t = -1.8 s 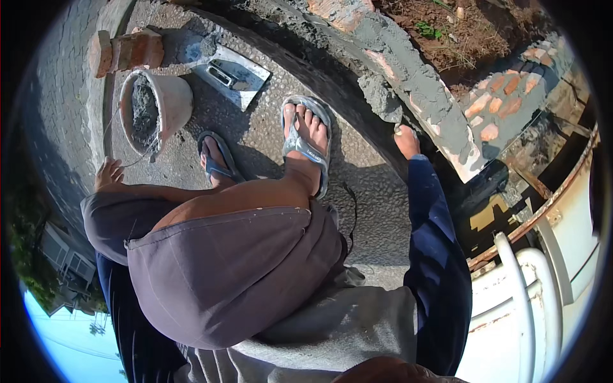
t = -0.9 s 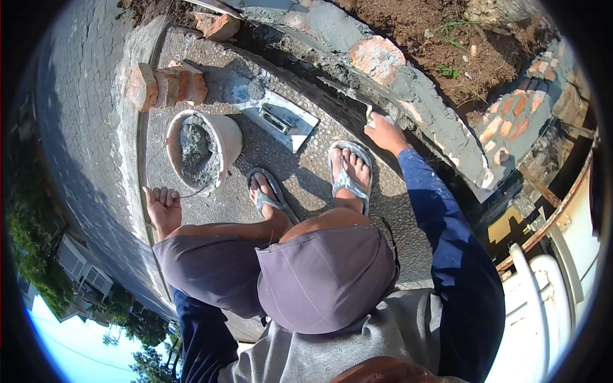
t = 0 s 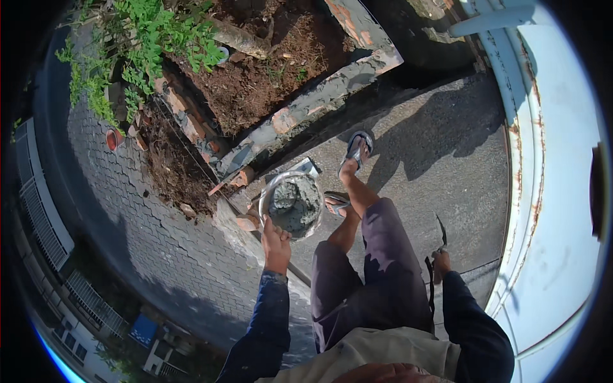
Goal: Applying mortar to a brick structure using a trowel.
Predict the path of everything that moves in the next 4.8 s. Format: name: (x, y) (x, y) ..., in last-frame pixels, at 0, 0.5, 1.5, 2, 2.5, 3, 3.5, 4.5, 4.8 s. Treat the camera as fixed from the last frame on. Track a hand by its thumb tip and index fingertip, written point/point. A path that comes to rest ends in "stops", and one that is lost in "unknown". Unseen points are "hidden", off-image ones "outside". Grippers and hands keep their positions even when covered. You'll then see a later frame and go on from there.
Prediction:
steel trowel with wooden handle: (443, 236) (392, 241) (327, 217) (339, 180) (320, 114) (316, 117) (328, 104) (311, 113) (322, 110)
white mortar bucket: (291, 205) (292, 90) (423, 155) (404, 163) stops
left hand: (264, 215)/(272, 230) (275, 86)/(272, 106) (442, 154)/(434, 153) (425, 122)/(425, 104) (356, 95)/(357, 88) (325, 44)/(321, 38) (309, 50)/(308, 37) (305, 46)/(305, 36) unknown
right hand: (432, 256)/(433, 254) (377, 255)/(377, 256) (306, 226)/(303, 226) (319, 198)/(319, 197) (310, 122)/(314, 123) (305, 122)/(312, 128) (318, 116)/(324, 115) (302, 124)/(310, 123) (308, 124)/(313, 121)

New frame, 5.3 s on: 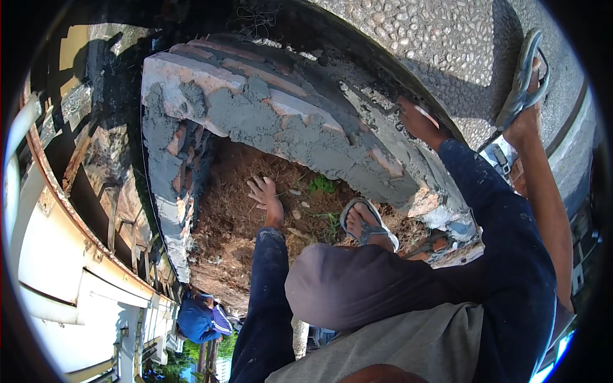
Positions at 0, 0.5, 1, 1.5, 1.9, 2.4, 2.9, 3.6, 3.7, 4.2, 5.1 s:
steel trowel with wooden handle: (375, 94) (333, 65) (349, 107) hidden hidden hidden hidden (358, 60) (352, 62) (369, 65) (325, 85)
right hand: (401, 115)/(395, 99) (366, 76)/(351, 62) (403, 130)/(391, 109) unknown

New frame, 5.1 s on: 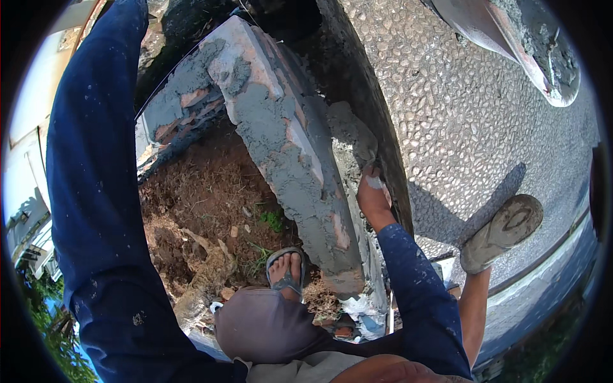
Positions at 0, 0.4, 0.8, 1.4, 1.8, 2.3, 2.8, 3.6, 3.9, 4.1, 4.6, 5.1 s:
steel trowel with wooden handle: (356, 139) (391, 143) (386, 152) (370, 131) (367, 112) (351, 114) (356, 88) (343, 110) (393, 146) (373, 141) (355, 178) (382, 155)
left hand: outside (223, 73)/(214, 76) (273, 155)/(264, 147) stops
right hand: (383, 176)/(387, 164) (398, 190)/(403, 175) (392, 192)/(404, 181) (382, 172)/(386, 162) (382, 141)/(386, 136) (376, 155)/(376, 140) (379, 107)/(381, 107) (369, 145)/(368, 135) (397, 172)/(400, 158) (390, 165)/(388, 153) (388, 204)/(387, 188) (389, 184)/(389, 170)

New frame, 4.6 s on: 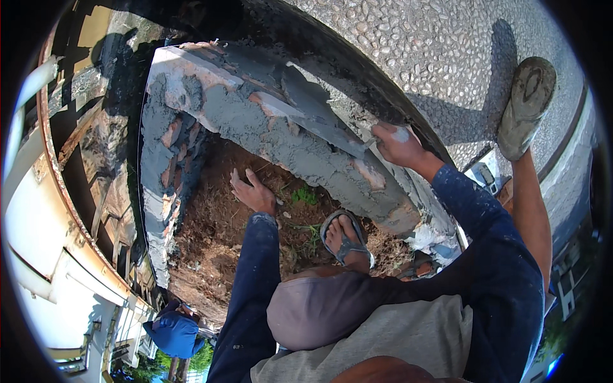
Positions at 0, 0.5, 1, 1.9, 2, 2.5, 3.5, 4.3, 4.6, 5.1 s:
steel trowel with wooden handle: (337, 138) (339, 95) (329, 99) (330, 90) (311, 81) (283, 76) (311, 87) (373, 124) (355, 142) (342, 104)
right hand: (382, 140)/(372, 126) (364, 116)/(354, 103) (376, 123)/(359, 107) (354, 102)/(350, 93) (342, 92)/(338, 86) (332, 83)/(310, 72) (354, 101)/(341, 91) (403, 147)/(394, 132) (398, 159)/(387, 144) (374, 117)/(366, 107)

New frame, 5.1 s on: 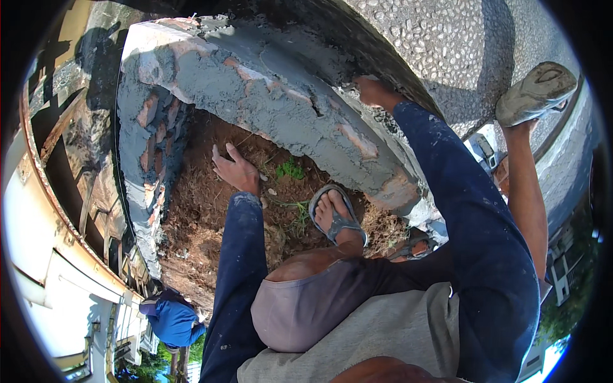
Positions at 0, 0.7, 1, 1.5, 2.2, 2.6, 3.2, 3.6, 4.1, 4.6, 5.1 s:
steel trowel with wooden handle: (330, 77) (346, 109) (403, 144) hidden hidden hidden (367, 103) (343, 119) (335, 85) (375, 105) (385, 118)
right hand: (365, 89)/(355, 79) (402, 138)/(387, 117) (458, 172)/(451, 151) unknown

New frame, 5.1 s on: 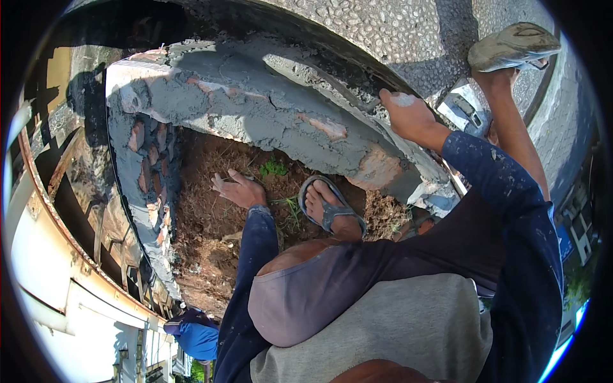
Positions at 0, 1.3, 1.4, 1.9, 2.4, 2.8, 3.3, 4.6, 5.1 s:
steel trowel with wooden handle: (352, 100) (260, 66) (265, 77) (353, 130) outside hidden hidden (207, 30) (213, 42)
right hand: (392, 119)/(385, 99) (306, 65)/(284, 52) (320, 72)/(299, 60) (392, 127)/(387, 122) (486, 25)/outside unknown

